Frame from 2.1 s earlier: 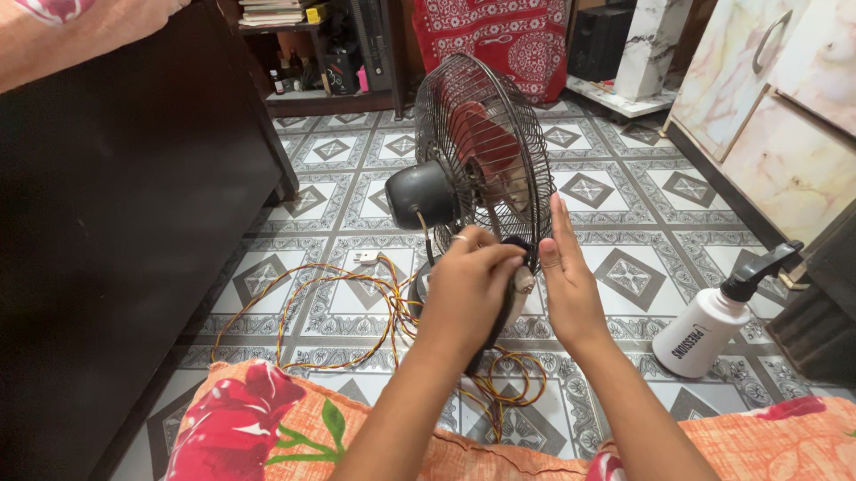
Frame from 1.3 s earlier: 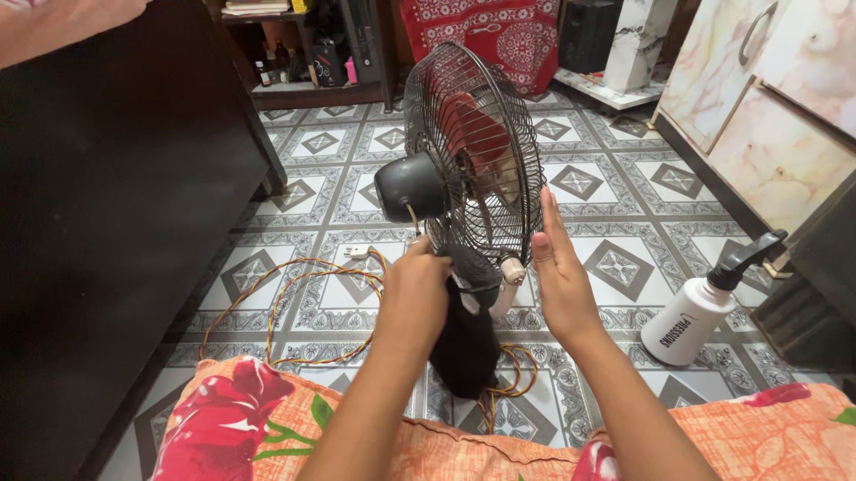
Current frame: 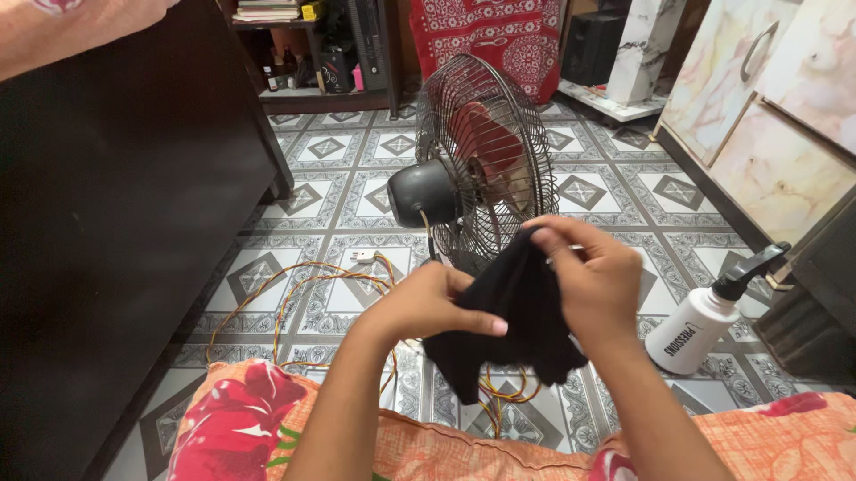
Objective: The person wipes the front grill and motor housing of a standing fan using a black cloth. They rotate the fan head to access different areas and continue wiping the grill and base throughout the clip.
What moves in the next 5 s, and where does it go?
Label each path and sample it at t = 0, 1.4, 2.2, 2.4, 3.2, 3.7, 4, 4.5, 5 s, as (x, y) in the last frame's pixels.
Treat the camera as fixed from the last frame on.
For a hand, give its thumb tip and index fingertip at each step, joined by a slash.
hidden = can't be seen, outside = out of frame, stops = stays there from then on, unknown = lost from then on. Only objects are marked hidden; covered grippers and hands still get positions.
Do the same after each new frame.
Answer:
black cloth: (511, 318) (472, 297) (472, 306) (475, 310) (476, 303) (462, 276) (497, 299) (566, 345) (553, 277)
left hand: (498, 324)/(494, 306) (471, 249)/(454, 244) (478, 266)/(471, 242) (471, 270)/(468, 253) (431, 245)/(434, 241) (430, 243)/(435, 239) (431, 245)/(437, 240) (438, 249)/(443, 243) (443, 251)/(446, 246)
right hand: (540, 239)/(536, 227) (558, 224)/(525, 241) (502, 258)/(495, 236) (497, 268)/(501, 254) (486, 273)/(476, 251) (469, 233)/(463, 198) (490, 308)/(476, 280) (542, 303)/(526, 285) (489, 276)/(479, 253)

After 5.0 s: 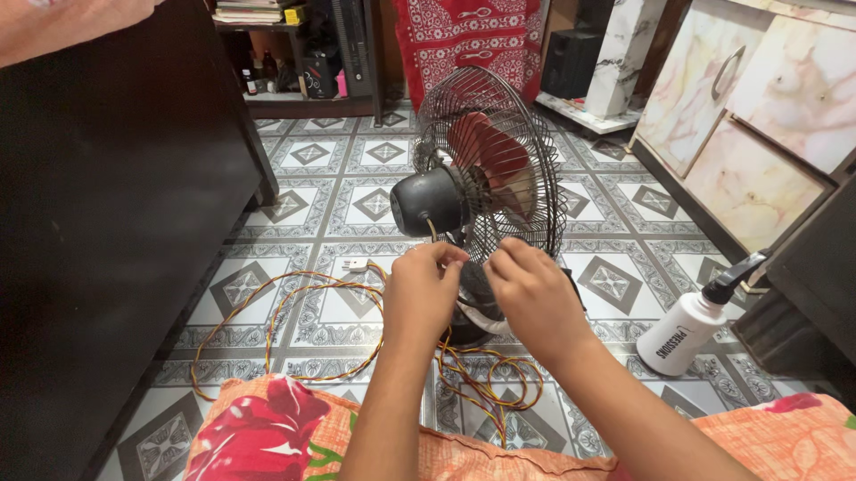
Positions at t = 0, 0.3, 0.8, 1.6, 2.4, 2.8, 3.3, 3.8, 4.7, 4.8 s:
black cloth: (568, 286) (546, 273) (548, 341) (541, 344) (529, 334) (536, 359) (563, 356) (530, 331) (496, 306) (513, 303)
right hand: (504, 286)/(493, 263) (509, 333)/(496, 327) (530, 287)/(524, 271) (526, 274)/(522, 262) (521, 271)/(528, 260) (531, 284)/(540, 270) (571, 278)/(562, 275) (532, 289)/(543, 270) (511, 282)/(500, 242) (510, 304)/(500, 276)

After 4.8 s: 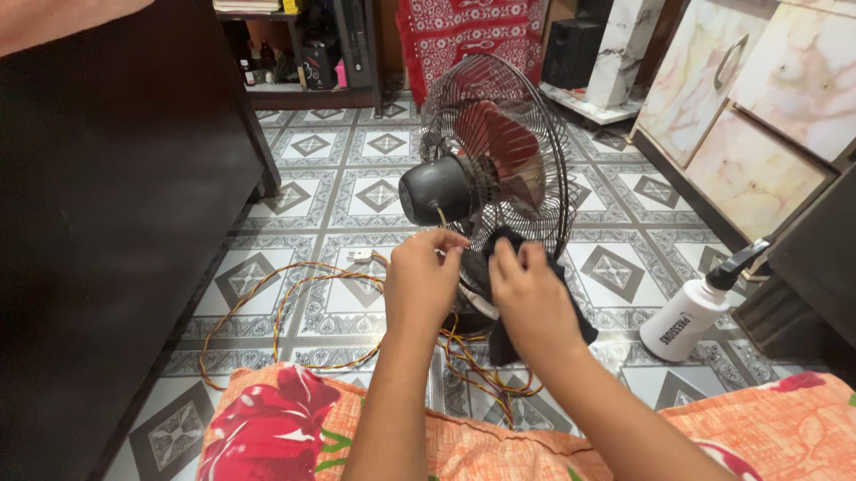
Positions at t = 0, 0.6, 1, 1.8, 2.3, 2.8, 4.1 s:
black cloth: (515, 287) (487, 272) (493, 316) (513, 206) (522, 350) (595, 289) (578, 322)
left hand: (458, 248)/(461, 243) (450, 247)/(455, 231) (460, 253)/(451, 234) (465, 263)/(460, 238) (476, 251)/(469, 228) (468, 248)/(468, 234) (509, 251)/(490, 249)
right hand: (512, 288)/(502, 261) (505, 267)/(494, 235) (510, 245)/(513, 192) (514, 247)/(511, 198) (529, 305)/(498, 288) (604, 287)/(619, 256) (578, 261)/(592, 250)

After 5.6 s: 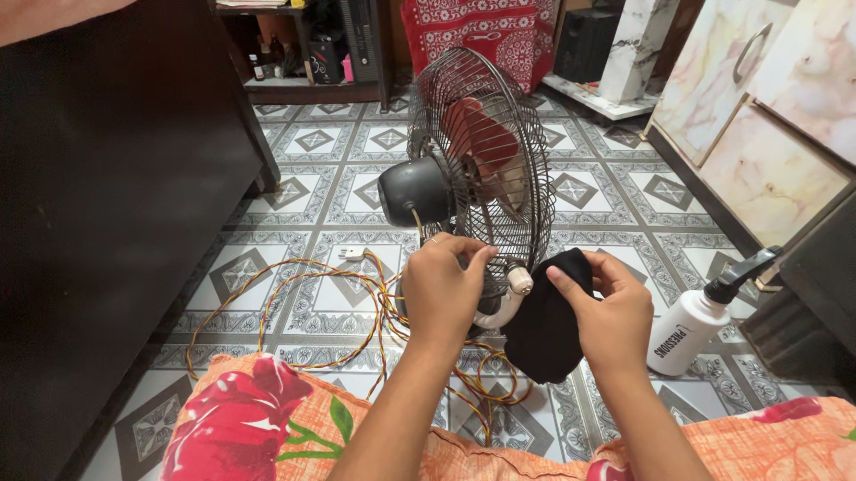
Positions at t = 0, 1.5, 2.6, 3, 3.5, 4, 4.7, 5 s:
black cloth: (550, 321) (553, 333) (516, 251) (494, 270) (489, 250) (486, 235) (468, 253) (450, 314)
left hand: (490, 249)/(481, 253) (466, 323)/(471, 296) (433, 233)/(439, 228) (431, 221)/(436, 212) (425, 224)/(429, 218) (421, 228)/(413, 199) (432, 250)/(435, 231) (435, 238)/(448, 243)
right hand: (552, 272)/(567, 261) (554, 276)/(567, 261) (509, 287)/(495, 243) (528, 248)/(496, 208) (469, 303)/(463, 285) (452, 225)/(453, 187) (471, 249)/(460, 214) (454, 280)/(455, 259)

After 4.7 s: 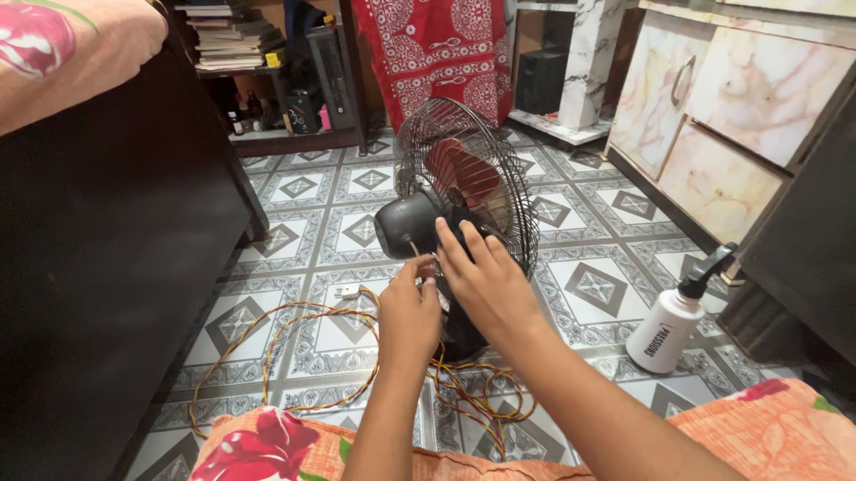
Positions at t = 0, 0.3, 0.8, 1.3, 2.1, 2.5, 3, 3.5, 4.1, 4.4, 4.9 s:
black cloth: (461, 281) (451, 340) (458, 324) (436, 304) (460, 322) (446, 235) (440, 277) (460, 278) (462, 278) (449, 305) (475, 325)
left hand: (428, 281)/(429, 263) (429, 270)/(441, 274) (451, 282)/(442, 271) (435, 279)/(420, 267) (458, 301)/(434, 279) (454, 238)/(428, 209) (438, 260)/(420, 247) (456, 276)/(443, 253) (462, 264)/(452, 252) (432, 253)/(426, 262) (482, 289)/(469, 280)
right hand: (464, 276)/(450, 245) (452, 308)/(450, 288) (466, 294)/(466, 270) (507, 262)/(520, 210) (514, 262)/(536, 222) (516, 263)/(536, 220) (517, 267)/(530, 219) (521, 249)/(529, 197) (522, 244)/(534, 196) (522, 246)/(534, 197) (531, 243)/(542, 194)

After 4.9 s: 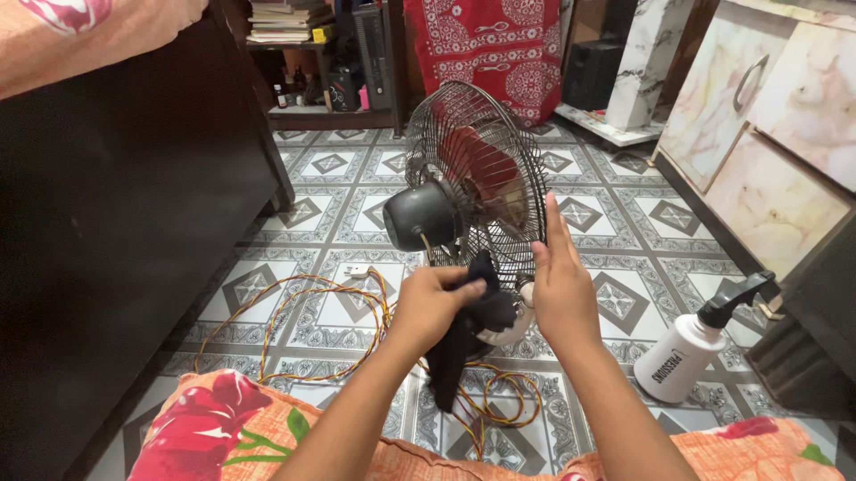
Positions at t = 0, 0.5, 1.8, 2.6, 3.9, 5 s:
black cloth: (468, 321) (475, 292) (466, 307) (468, 296) (466, 259) (478, 253)
left hand: (479, 284)/(470, 274) (467, 256)/(461, 236) (469, 274)/(462, 250) (462, 266)/(454, 240) (455, 248)/(445, 216) (452, 227)/(442, 196)
right hand: (535, 243)/(554, 191) (538, 242)/(554, 194) (525, 258)/(552, 206) (521, 260)/(557, 215) (529, 249)/(551, 214) (548, 243)/(552, 211)

